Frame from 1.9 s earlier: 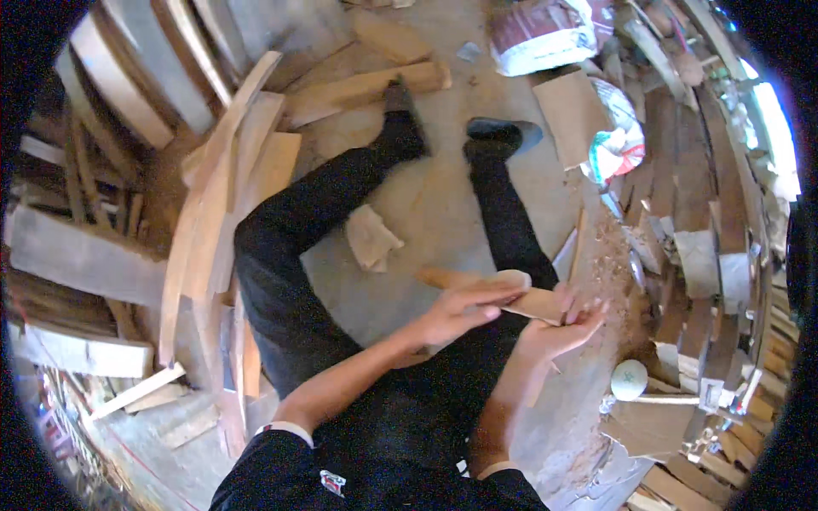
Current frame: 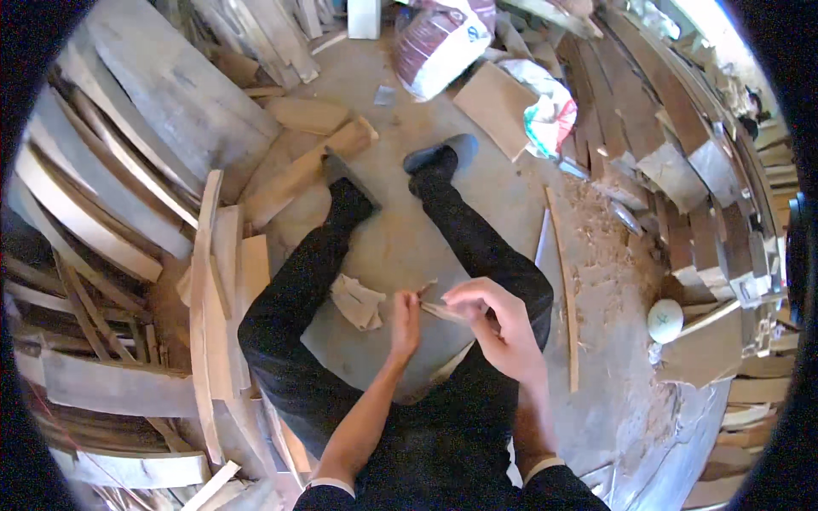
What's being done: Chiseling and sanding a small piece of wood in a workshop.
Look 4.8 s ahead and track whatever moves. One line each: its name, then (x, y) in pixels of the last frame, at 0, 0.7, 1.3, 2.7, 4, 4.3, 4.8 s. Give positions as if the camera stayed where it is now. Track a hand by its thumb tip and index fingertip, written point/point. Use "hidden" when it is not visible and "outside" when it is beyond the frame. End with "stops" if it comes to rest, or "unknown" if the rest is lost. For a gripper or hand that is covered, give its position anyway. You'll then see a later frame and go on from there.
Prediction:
small flat wooden slat: (450, 313) (449, 297) (454, 289) (455, 299) (466, 286) (447, 295) (455, 291)
round sandpaper disc: (424, 293) (446, 281) (453, 267) (492, 269) (442, 278) (478, 273) (424, 290)
left hand: (414, 294)/(412, 293) (437, 292)/(450, 284) (439, 289)/(449, 272) (471, 310)/(480, 284) (444, 301)/(441, 290) (474, 318)/(473, 291) (408, 298)/(413, 302)
right hand: (470, 304)/(456, 297) (472, 271)/(445, 255) (468, 247)/(447, 240) (515, 248)/(491, 233) (501, 240)/(476, 233) (504, 249)/(482, 242) (491, 249)/(474, 238)

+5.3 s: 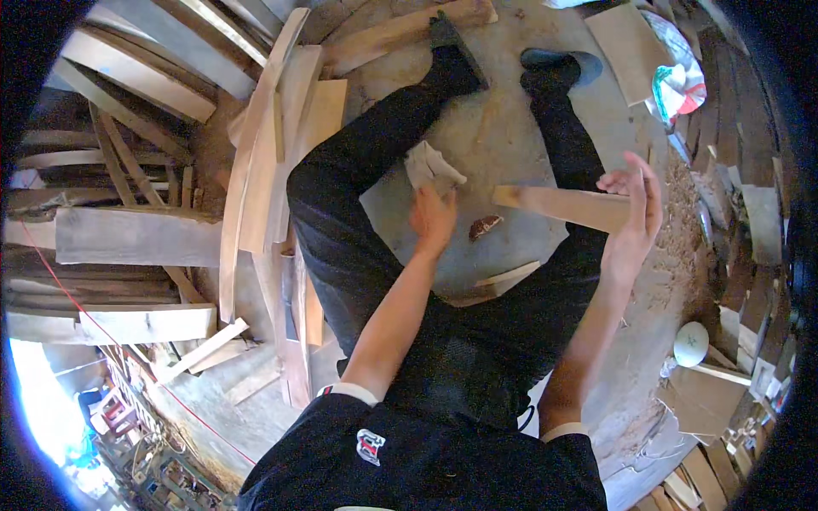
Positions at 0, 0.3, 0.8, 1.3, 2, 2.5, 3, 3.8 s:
small flat wooden slat: (569, 206) (559, 196) (529, 191) (577, 187) (564, 199) (611, 268) (572, 293) (501, 230)
off-white cloth rag: (433, 170) (436, 167) (596, 143) (541, 165) (541, 162) (544, 204) (527, 268) (506, 247)
left hand: (455, 199)/(436, 195) (430, 162)/(422, 157) (602, 190)/(594, 181) (534, 189)/(531, 167) (508, 193)/(515, 185) (498, 191)/(503, 188) (524, 201)/(525, 219) (507, 198)/(508, 217)
right hand: (640, 174)/(623, 154) (633, 159)/(614, 140) (644, 147)/(610, 119) (641, 153)/(612, 125) (594, 152)/(579, 143) (702, 266)/(687, 258) (628, 264)/(614, 259) (478, 220)/(471, 203)

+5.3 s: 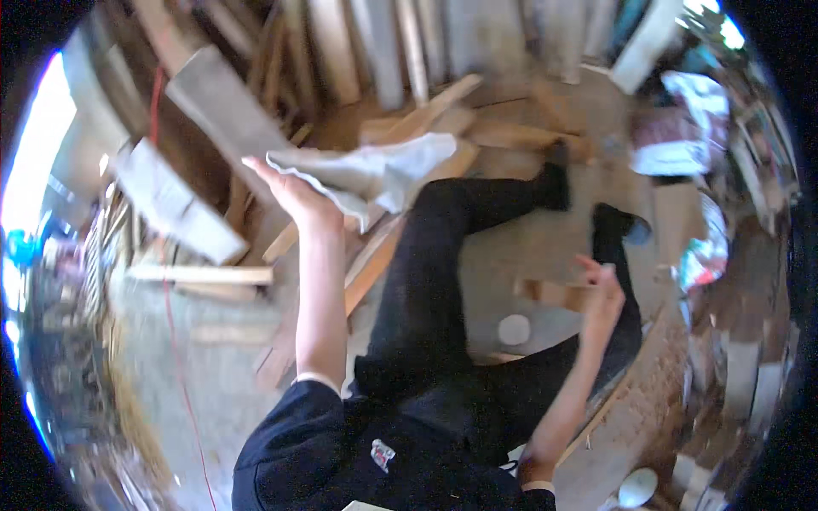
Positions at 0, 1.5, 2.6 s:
small flat wooden slat: (560, 295) (610, 308) (556, 282)
left hand: (251, 161)/(274, 141) (360, 301)/(341, 284) (500, 297)/(519, 262)
right hand: (607, 266)/(583, 278) (595, 291)/(606, 286) (551, 292)/(559, 275)

